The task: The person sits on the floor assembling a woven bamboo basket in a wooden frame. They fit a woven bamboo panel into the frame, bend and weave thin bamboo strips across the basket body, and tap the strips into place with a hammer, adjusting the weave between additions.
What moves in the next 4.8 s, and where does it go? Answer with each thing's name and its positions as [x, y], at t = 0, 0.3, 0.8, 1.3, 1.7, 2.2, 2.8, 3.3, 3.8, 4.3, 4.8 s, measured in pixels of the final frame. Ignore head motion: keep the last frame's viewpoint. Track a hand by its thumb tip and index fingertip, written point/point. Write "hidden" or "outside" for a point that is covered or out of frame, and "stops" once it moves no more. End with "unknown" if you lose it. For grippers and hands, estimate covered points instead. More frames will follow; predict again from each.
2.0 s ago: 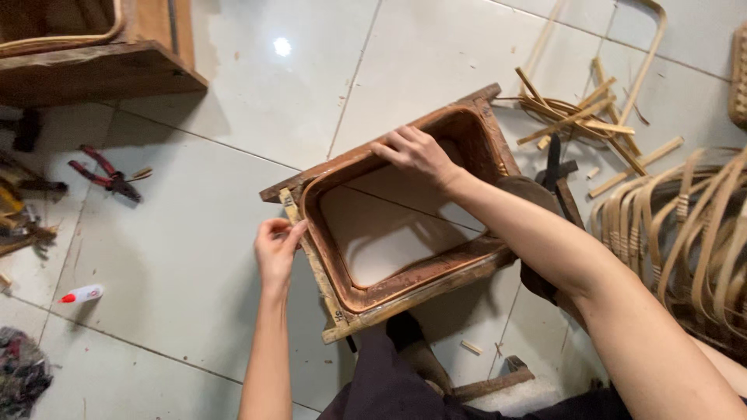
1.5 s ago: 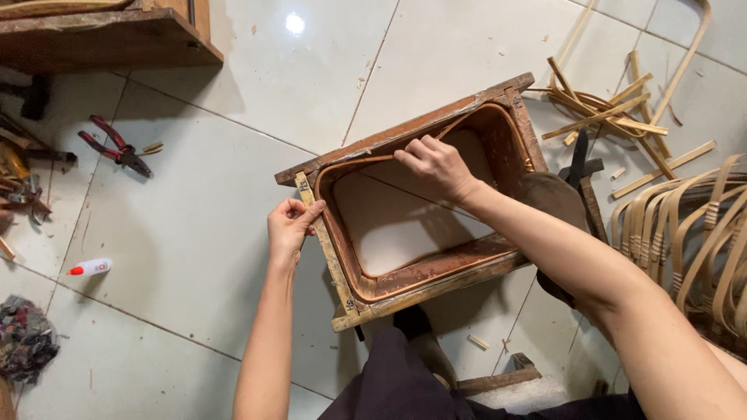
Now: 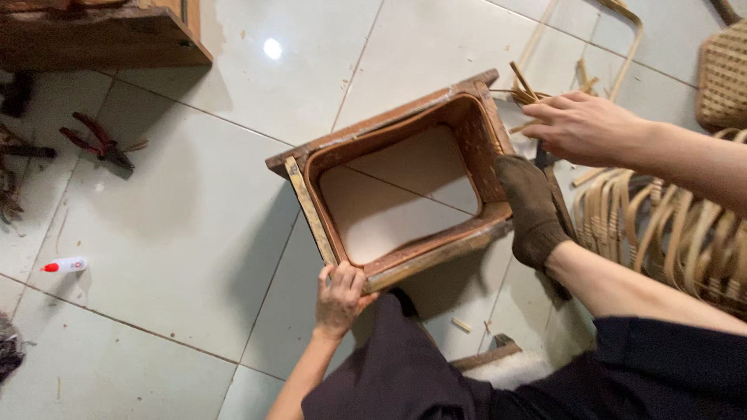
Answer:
reddish-brown bamboo rim hoop: [399, 187] [407, 188] [405, 189] [403, 191] [399, 192] [402, 197] [398, 200] [391, 202] [391, 203] [399, 201] [397, 202]
left hand: [376, 295]/[360, 271] [369, 292]/[361, 277] [330, 202]/[317, 190] [301, 171]/[295, 160] [299, 174]/[293, 162] [380, 141]/[379, 132] [435, 269]/[429, 250] [447, 254]/[445, 247] [447, 258]/[445, 249] [384, 142]/[382, 133] [384, 137]/[377, 118]
right hand: [552, 148]/[523, 127] [568, 221]/[531, 192] [470, 201]/[445, 179] [386, 131]/[385, 124] [385, 132]/[382, 126] [463, 111]/[460, 93] [470, 148]/[483, 106] [505, 233]/[499, 228] [504, 231]/[504, 226] [471, 139]/[481, 97] [477, 141]/[476, 102]

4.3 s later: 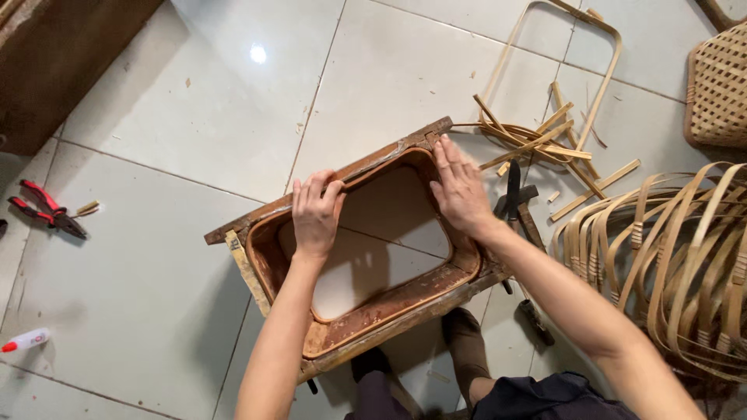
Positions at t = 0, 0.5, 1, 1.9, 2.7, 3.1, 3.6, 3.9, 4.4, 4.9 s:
reddish-brown bamboo rim hoop: [364, 252] [365, 249] [361, 227] stops
woven bamboo panel loop: hidden hidden outside outside [356, 297] [353, 289] [352, 284] [346, 269] [326, 322] [379, 274]
left hand: [341, 195]/[337, 187] [342, 187]/[331, 170] [224, 364]/[196, 361] outside [350, 318]/[363, 304] [316, 238]/[306, 199] [316, 234]/[309, 217] [268, 275]/[224, 247] [115, 399]/[132, 343] [253, 328]/[243, 282]

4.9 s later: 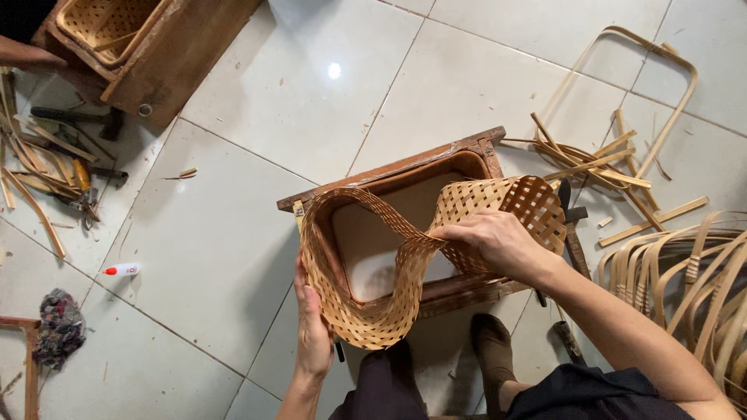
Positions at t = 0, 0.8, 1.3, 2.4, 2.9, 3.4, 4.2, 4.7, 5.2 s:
woven bamboo panel loop: [420, 251] [420, 246] [411, 250] [405, 244] [404, 244] [409, 242] [409, 248] [406, 240] [404, 250]
black-bladed knife with wooden handle: [564, 198] [564, 198] [564, 198] [564, 198] [564, 198] [564, 198] [564, 198] [564, 198] [566, 234]
left hand: [307, 287]/[304, 252] [331, 269]/[318, 252] [355, 252]/[325, 245] [402, 250]/[405, 240] [444, 285]/[435, 257] [321, 215]/[305, 171] [439, 333]/[450, 296] [441, 302]/[442, 287] [445, 314]/[446, 302]
right hand: [455, 242]/[434, 231] [438, 244]/[428, 241] [405, 246]/[405, 242] [497, 234]/[493, 205] [495, 238]/[495, 209] [468, 181]/[463, 155] [487, 165]/[472, 135] [479, 255]/[470, 241] [557, 247]/[575, 224]

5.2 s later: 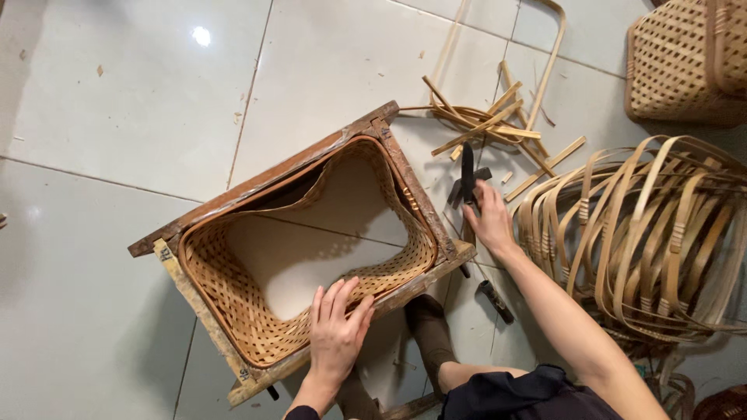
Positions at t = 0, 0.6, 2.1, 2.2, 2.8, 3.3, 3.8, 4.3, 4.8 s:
woven bamboo panel loop: [309, 254] [309, 252] [310, 251] [311, 251] [311, 250] [313, 247] [323, 236] [327, 233] [322, 250]
black-bladed knife with wooden handle: [468, 196] [499, 253] [525, 272] [536, 275] [517, 284] [487, 217] [442, 197] [438, 210] [438, 210]
left hand: [370, 309]/[368, 297] [375, 302]/[368, 296] [375, 300]/[370, 297] [375, 300]/[371, 296] [375, 299]/[370, 295] [332, 234]/[315, 211] [325, 180]/[290, 143] [321, 178]/[291, 153] [314, 182]/[290, 161]
right hand: [463, 206]/[474, 181] [465, 247]/[452, 232] [464, 282]/[434, 258] [465, 270]/[454, 252] [452, 235]/[451, 249] [462, 172]/[461, 181] [413, 165]/[408, 160] [308, 361]/[271, 335] [308, 212]/[289, 210]

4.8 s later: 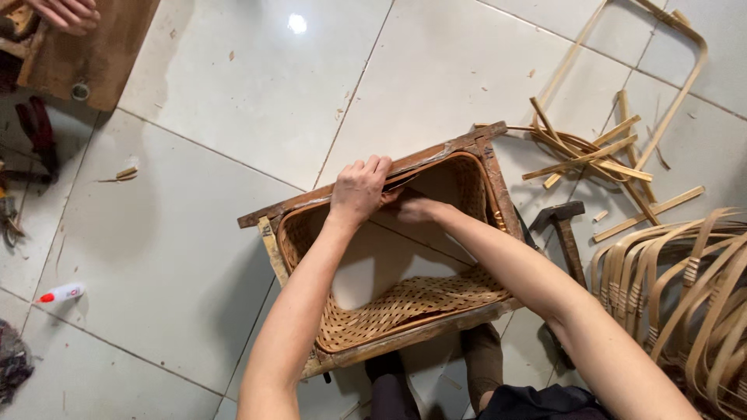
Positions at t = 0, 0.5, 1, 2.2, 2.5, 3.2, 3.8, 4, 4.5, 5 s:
woven bamboo panel loop: [393, 254] [397, 254] [398, 253] [390, 263] [389, 261] [378, 263] [374, 266] [375, 266] [377, 266] [398, 259]
pale rectangular bamboo hoop: [624, 79] [624, 79] [624, 79] [624, 79] [624, 79] [624, 79] [611, 91] [601, 126] [626, 116] [726, 298]
left hand: [401, 188]/[383, 164] [376, 171]/[378, 166] [376, 174]/[378, 167] [371, 176]/[374, 174] [417, 245]/[397, 200] [410, 356]/[418, 322] [404, 358]/[413, 321] [404, 359]/[413, 321] [407, 358]/[413, 320] [434, 286]/[436, 249]
right hand: [387, 215]/[369, 209] [404, 182]/[396, 174] [408, 188]/[402, 180] [372, 204]/[367, 194] [381, 257]/[372, 249] [458, 241]/[443, 237] [562, 167]/[569, 168] [541, 200]/[545, 192] [546, 170]/[547, 175] outside

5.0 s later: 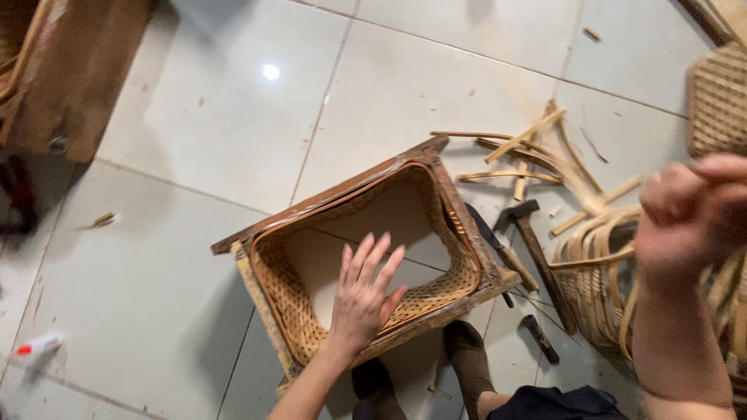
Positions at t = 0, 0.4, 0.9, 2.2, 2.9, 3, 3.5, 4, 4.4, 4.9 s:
pale rectangular bamboo hoop: [654, 262] [412, 212] [377, 251] [370, 252] [374, 258] [373, 257] [373, 259] [371, 257] stops
left hand: [405, 289]/[400, 252] [412, 286]/[427, 273] [414, 303]/[423, 291] [396, 241]/[391, 209] [339, 229]/[342, 227] [341, 226]/[343, 228] [336, 223]/[339, 228] [336, 328]/[330, 317] [336, 322]/[333, 320] [364, 320]/[383, 313]
right hand: [719, 196]/[682, 184] [535, 142]/[523, 106] [375, 192]/[377, 188] [429, 183]/[414, 171] [435, 226]/[422, 198] [434, 229]/[423, 201] [423, 253]/[413, 226] [397, 304]/[395, 302] [382, 287]/[380, 282] [404, 312]/[396, 315]

